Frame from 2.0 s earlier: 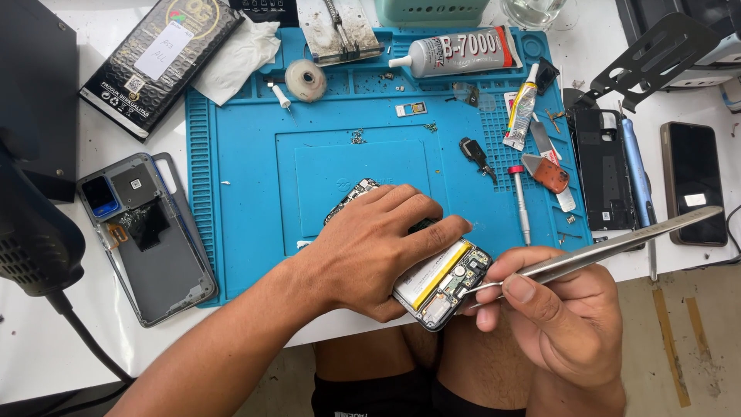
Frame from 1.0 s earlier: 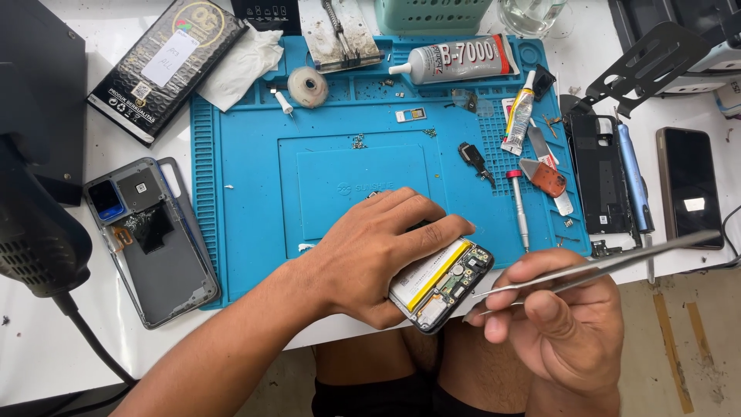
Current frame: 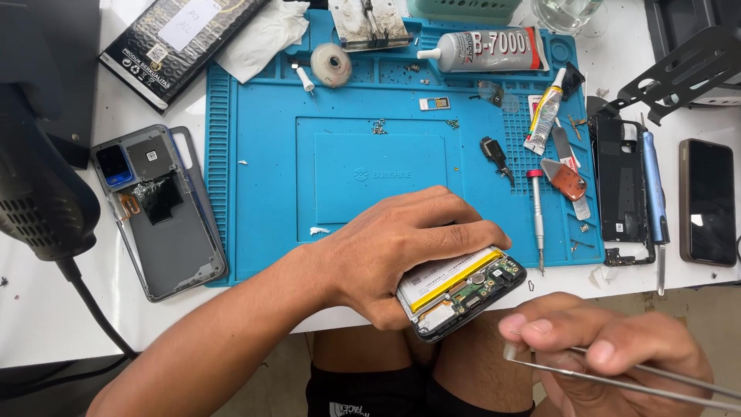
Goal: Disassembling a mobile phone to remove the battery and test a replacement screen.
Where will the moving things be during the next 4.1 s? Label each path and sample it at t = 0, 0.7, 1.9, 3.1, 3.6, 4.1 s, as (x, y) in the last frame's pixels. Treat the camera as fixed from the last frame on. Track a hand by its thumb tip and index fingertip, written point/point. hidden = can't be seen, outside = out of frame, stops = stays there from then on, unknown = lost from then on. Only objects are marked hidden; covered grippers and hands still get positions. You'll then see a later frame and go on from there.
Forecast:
metal tweezers: (631, 380) (594, 384) (621, 347) (619, 333) (630, 324) (630, 336)
left hand: (436, 301)/(505, 246) (445, 298)/(505, 250) (429, 307)/(500, 257) (435, 311)/(505, 262) stops
right hand: (566, 377)/(600, 366) (621, 410)/(588, 364) (561, 323)/(556, 322) (556, 324)/(553, 320) (562, 326)/(570, 318) (556, 332)/(570, 324)

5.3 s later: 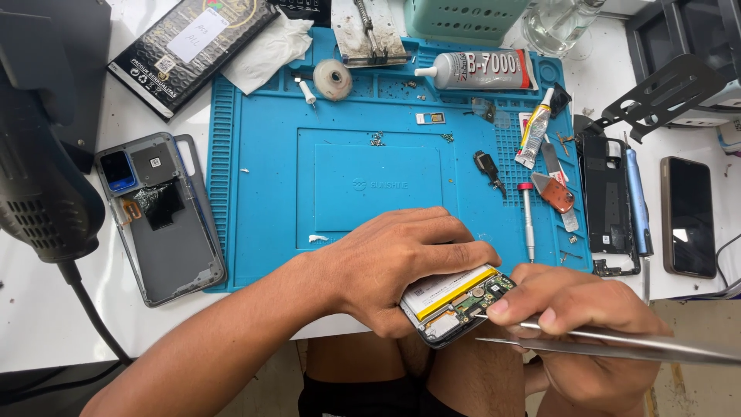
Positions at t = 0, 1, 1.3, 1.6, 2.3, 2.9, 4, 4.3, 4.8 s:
opened smartphone with replacement screen: (428, 276) (430, 276) (430, 275) (431, 275) (429, 274) (429, 275) (431, 265) (419, 251) (419, 251)
metal tweezers: (614, 344) (622, 300) (624, 299) (643, 293) (625, 340) (621, 350) (689, 257) (574, 231) (526, 225)
left hand: (424, 316)/(496, 268) (427, 315)/(498, 267) (428, 314)/(496, 268) (421, 317)/(496, 264) (419, 317)/(494, 260) (416, 318)/(490, 265) (446, 301)/(490, 244) (433, 291)/(480, 229) (430, 291)/(477, 229)
right hand: (524, 332)/(553, 327) (528, 327)/(555, 303) (525, 324)/(553, 304) (540, 312)/(569, 300) (525, 329)/(558, 320) (518, 333)/(542, 329) (606, 297)/(618, 283) (566, 278)/(542, 269) (536, 261)/(523, 287)

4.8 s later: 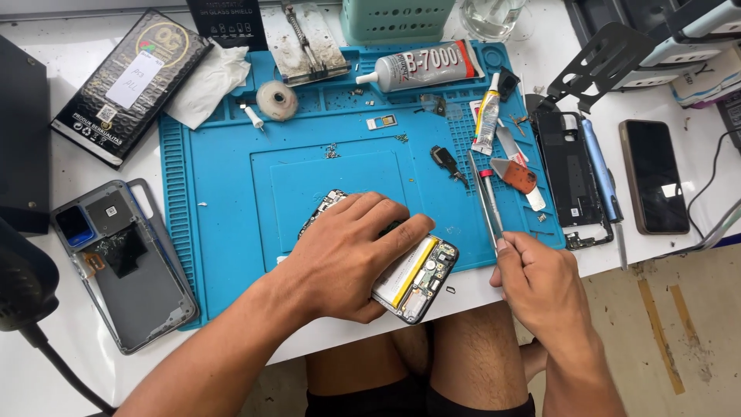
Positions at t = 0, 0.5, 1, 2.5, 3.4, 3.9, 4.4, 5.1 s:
opened smartphone with replacement screen: (380, 255) (380, 257) (378, 262) (414, 216) (373, 221) (367, 218) (364, 210) (219, 171)
left hand: (398, 292)/(430, 225) (401, 296)/(431, 230) (412, 290)/(432, 250) (406, 225)/(335, 141) (383, 219)/(418, 187) (374, 205)/(409, 185) (376, 187)/(379, 187) (243, 141)/(195, 136)
right hand: (503, 244)/(496, 272) (487, 247)/(501, 271) (454, 281)/(430, 303) (467, 251)/(436, 250) (405, 291)/(379, 260) (392, 289)/(373, 259) (389, 291)/(379, 256) (389, 304)/(380, 284)

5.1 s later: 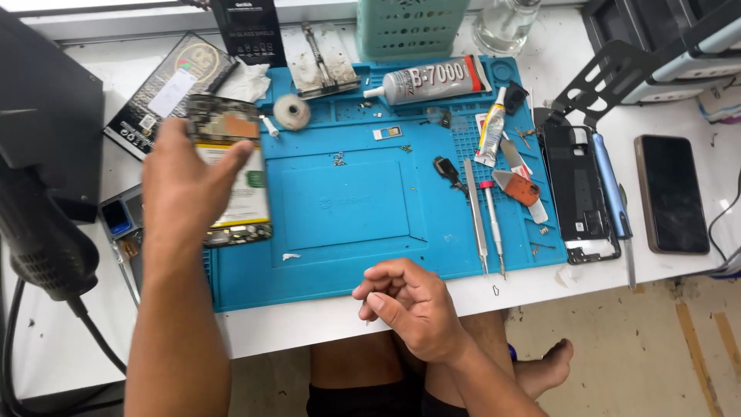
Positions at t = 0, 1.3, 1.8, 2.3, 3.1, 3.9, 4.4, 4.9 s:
opened smartphone with replacement screen: (228, 171) (215, 167) (213, 170) (220, 168) (220, 164) (247, 163) (334, 206) (386, 194)
left hand: (249, 145)/(209, 140) (242, 148)/(180, 140) (240, 155)/(177, 144) (245, 153)/(185, 144) (251, 149)/(188, 146) (256, 157)/(230, 132) (341, 193)/(347, 169) (351, 187)/(338, 190)

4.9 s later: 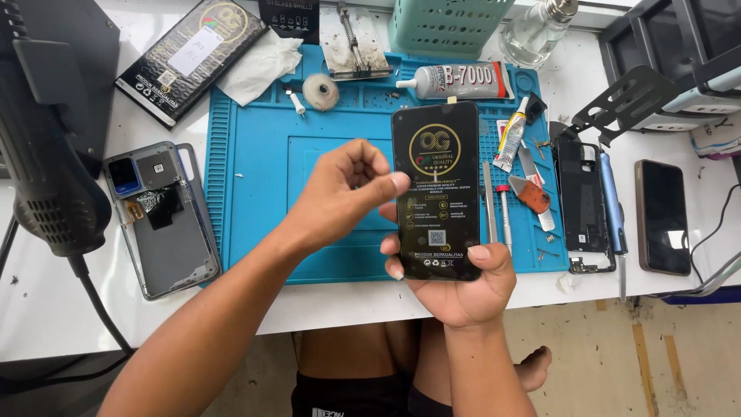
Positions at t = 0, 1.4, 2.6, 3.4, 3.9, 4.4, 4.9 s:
opened smartphone with replacement screen: (438, 191) (344, 206) stops
left hand: (402, 180)/(386, 182) (356, 195)/(343, 203) (375, 221)/(336, 179) (379, 209)/(332, 175) (370, 159)/(338, 171) (361, 171)/(346, 174) (332, 172)/(351, 187)
right hand: (473, 253)/(417, 190) (471, 185)/(470, 166) (474, 175)/(468, 168) (473, 183)/(468, 178) (474, 181)/(468, 176) (472, 181)/(467, 175) (461, 186)/(456, 180)

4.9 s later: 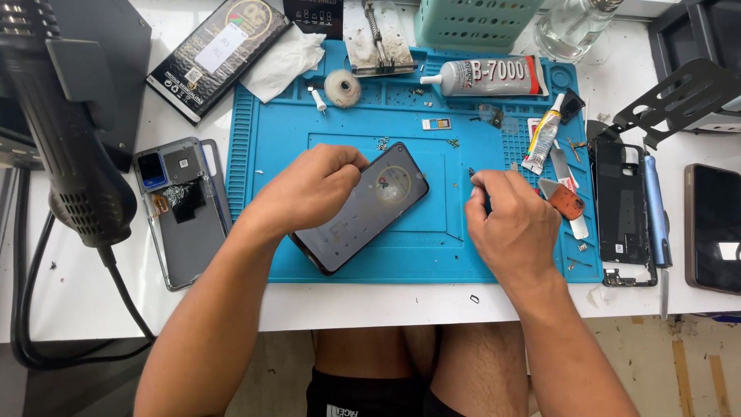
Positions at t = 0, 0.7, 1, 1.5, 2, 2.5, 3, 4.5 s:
opened smartphone with replacement screen: (360, 207) (377, 186) (390, 179) (404, 183) (409, 185) (405, 189) (402, 184) (414, 191)
left hand: (345, 171)/(365, 186) (353, 153)/(384, 168) (365, 146)/(396, 157) (377, 145)/(401, 151) (370, 126)/(419, 148) (358, 129)/(455, 162) (360, 128)/(447, 158) (377, 148)/(445, 166)
right hand: (482, 187)/(477, 180) (477, 185)/(471, 179) (472, 187)/(469, 177) (443, 224)/(427, 191) (433, 237)/(417, 198) (439, 236)/(417, 201) (433, 244)/(433, 219) (398, 224)/(438, 171)

